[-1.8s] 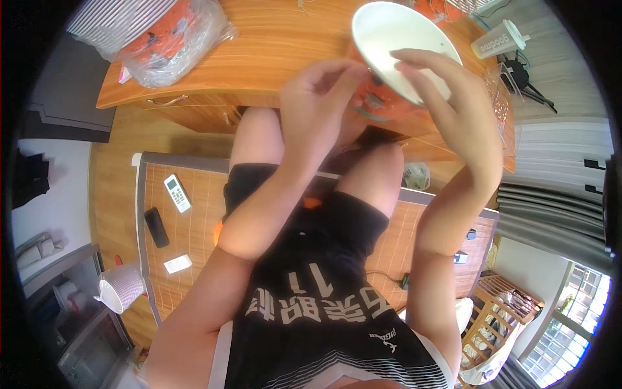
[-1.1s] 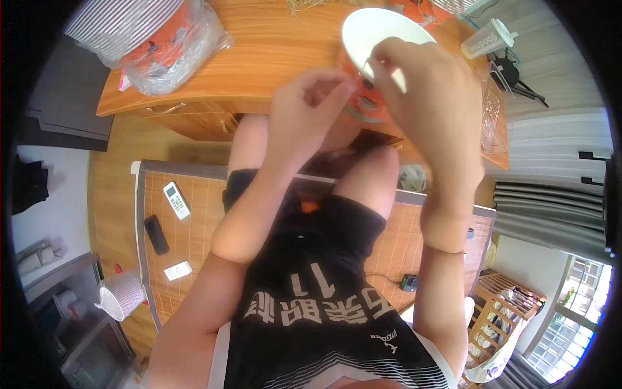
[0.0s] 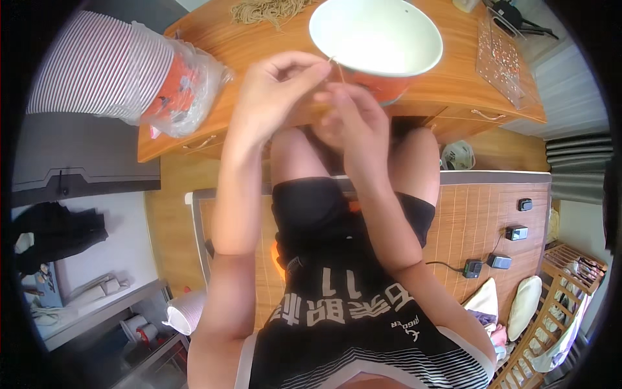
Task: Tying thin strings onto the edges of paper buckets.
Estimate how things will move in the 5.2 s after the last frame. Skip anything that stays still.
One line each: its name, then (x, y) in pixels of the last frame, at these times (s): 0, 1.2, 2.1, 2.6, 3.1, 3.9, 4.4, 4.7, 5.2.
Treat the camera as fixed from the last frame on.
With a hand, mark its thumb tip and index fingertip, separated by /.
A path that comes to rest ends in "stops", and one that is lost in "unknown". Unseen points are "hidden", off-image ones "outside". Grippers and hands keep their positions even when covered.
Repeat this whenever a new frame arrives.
orange paper bucket with white inside: (376, 47) (372, 48) (372, 48) (365, 38) (360, 40) (347, 35) (343, 36) (342, 33) (347, 36)
thin tan string: (338, 70) (342, 72) (349, 100) hidden hidden hidden (348, 58) (344, 57) (338, 57)
left hand: (325, 70)/(327, 68) (338, 80)/(342, 79) (347, 80)/(347, 71) (354, 85)/(355, 73) (345, 84)/(348, 71) (339, 65)/(336, 59) (333, 70)/(335, 61) (338, 72)/(339, 58) (333, 70)/(335, 56)
right hand: (342, 91)/(328, 84) (347, 87)/(338, 84) (361, 84)/(368, 74) (371, 75)/(367, 66) (375, 77)/(362, 67) (365, 62)/(363, 56) (356, 54)/(358, 55) stops

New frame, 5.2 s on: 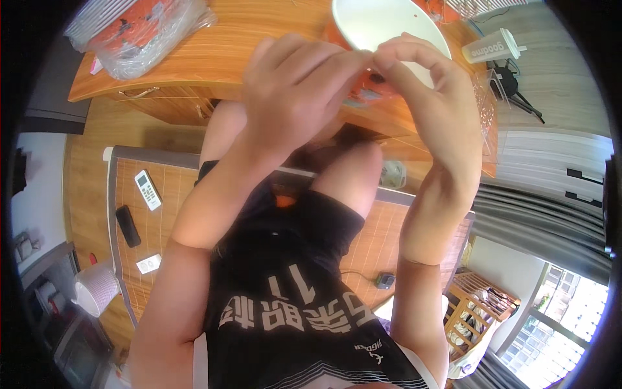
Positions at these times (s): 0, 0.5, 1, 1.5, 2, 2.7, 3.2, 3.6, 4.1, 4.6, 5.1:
orange paper bucket with white inside: (386, 41) (388, 44) (378, 35) (382, 83) (450, 65) (410, 55) (411, 53) (424, 60) (461, 64) (461, 64) (418, 67)
thin tan string: (363, 56) (357, 52) (354, 57) (400, 13) (371, 7) outside outside (375, 30) (397, 42) (375, 40) (366, 36)
left hand: (345, 65)/(363, 54) (344, 52)/(342, 46) (337, 54)/(336, 51) outside outside outside unknown
right hand: (381, 60)/(377, 63) (381, 66)/(375, 57) (381, 70)/(381, 51) (447, 79)/(438, 64) (403, 95)/(415, 67) (468, 97)/(468, 75) (394, 94)/(402, 82) (412, 111)/(425, 93) (360, 106)/(376, 76) (386, 111)/(390, 121) (443, 114)/(444, 107)

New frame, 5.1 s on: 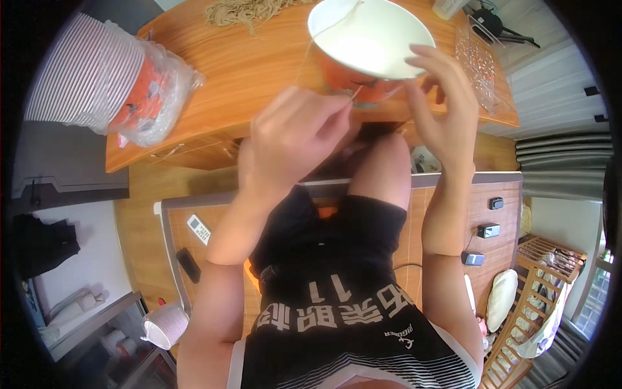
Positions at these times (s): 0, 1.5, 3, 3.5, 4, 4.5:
orange paper bucket with white inside: (370, 49) (357, 45) (359, 51) (359, 53) (358, 53) (354, 53)
thin tan string: (309, 47) (297, 34) (309, 27) (310, 34) stops
left hand: (340, 105)/(343, 103) (348, 87)/(346, 86) (325, 78)/(330, 79) (320, 69)/(323, 70) (333, 83)/(332, 85) (328, 85)/(328, 83)
right hand: (412, 80)/(410, 73) (369, 71)/(372, 76) (333, 86)/(319, 74) (326, 90)/(317, 91) (324, 97)/(319, 90) (335, 93)/(324, 88)

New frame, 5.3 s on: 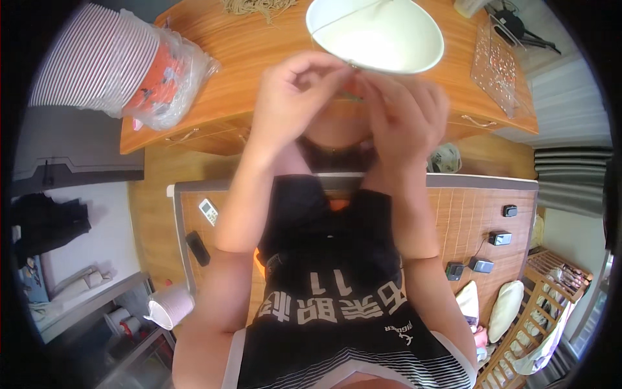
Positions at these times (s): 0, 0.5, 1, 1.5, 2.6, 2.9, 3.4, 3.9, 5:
orange paper bucket with white inside: (373, 43) (368, 35) (366, 34) (357, 33) (364, 41) (362, 26) hidden hidden hidden
thin tan string: (330, 23) (328, 27) (330, 29) (327, 30) (337, 19) outside outside hidden hidden
left hand: (344, 75)/(346, 70) (346, 81)/(349, 70) (342, 81)/(346, 69) (346, 75)/(339, 69) (332, 49)/(321, 55) (309, 39)/(306, 30) unknown
right hand: (366, 84)/(370, 76) (366, 72)/(362, 60) (368, 78)/(362, 68) (364, 74)/(362, 67) (364, 69)/(356, 60) (384, 76)/(380, 62) unknown

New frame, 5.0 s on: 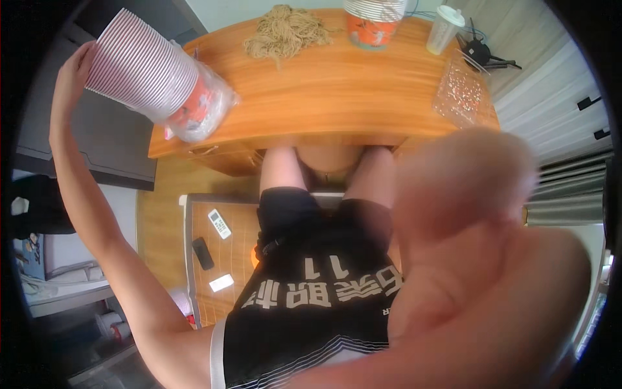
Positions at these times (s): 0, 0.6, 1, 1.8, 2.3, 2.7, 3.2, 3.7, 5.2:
orange paper bucket with white inside: (105, 47) (104, 34) (123, 35) (354, 88) stops
thin tan string: hidden hidden hidden hidden (274, 65) (286, 135) (288, 136) (289, 127) (289, 103)
left hand: (96, 41)/(99, 36) (89, 37)/(91, 34) (103, 42)/(101, 20) (282, 74)/(285, 66) (282, 89)/(281, 87) (283, 173)/(283, 172) (300, 172)/(301, 171) (308, 173)/(307, 175) (320, 123)/(318, 122)
right hand: (378, 210)/(369, 197) (356, 199)/(344, 184) (351, 176)/(361, 144) (360, 129)/(373, 101) (377, 189)/(389, 169) (343, 184)/(352, 163) (316, 175)/(311, 153) (324, 179)/(314, 170) (369, 137)/(358, 156)

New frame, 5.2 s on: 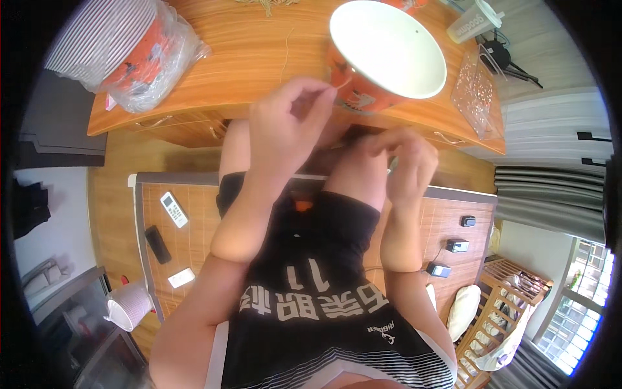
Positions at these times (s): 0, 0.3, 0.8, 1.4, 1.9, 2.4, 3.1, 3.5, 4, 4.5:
orange paper bucket with white inside: (385, 57) (385, 57) (385, 57) (385, 57) (385, 57) (385, 57) (378, 54) (371, 54) (387, 53) (383, 52)
thin tan string: (287, 58) (286, 56) (280, 86) (279, 85) (282, 68) (286, 59) (283, 63) (280, 64) (342, 69) (341, 60)
left hand: (329, 94)/(325, 91) (331, 88)/(326, 84) (318, 138)/(316, 132) (328, 137)/(324, 132) (316, 109)/(311, 104) (329, 82)/(323, 79) (347, 77)/(340, 73) (342, 83)/(338, 81) (345, 69)/(345, 78) (334, 69)/(335, 67)
right hand: (409, 132)/(375, 149) (419, 140)/(396, 149) (342, 144)/(345, 113) (349, 138)/(354, 129) (376, 132)/(381, 125) (396, 125)/(402, 124) (376, 64)/(370, 60) (383, 53)/(390, 52) (335, 96)/(340, 92) (342, 76)/(326, 65)

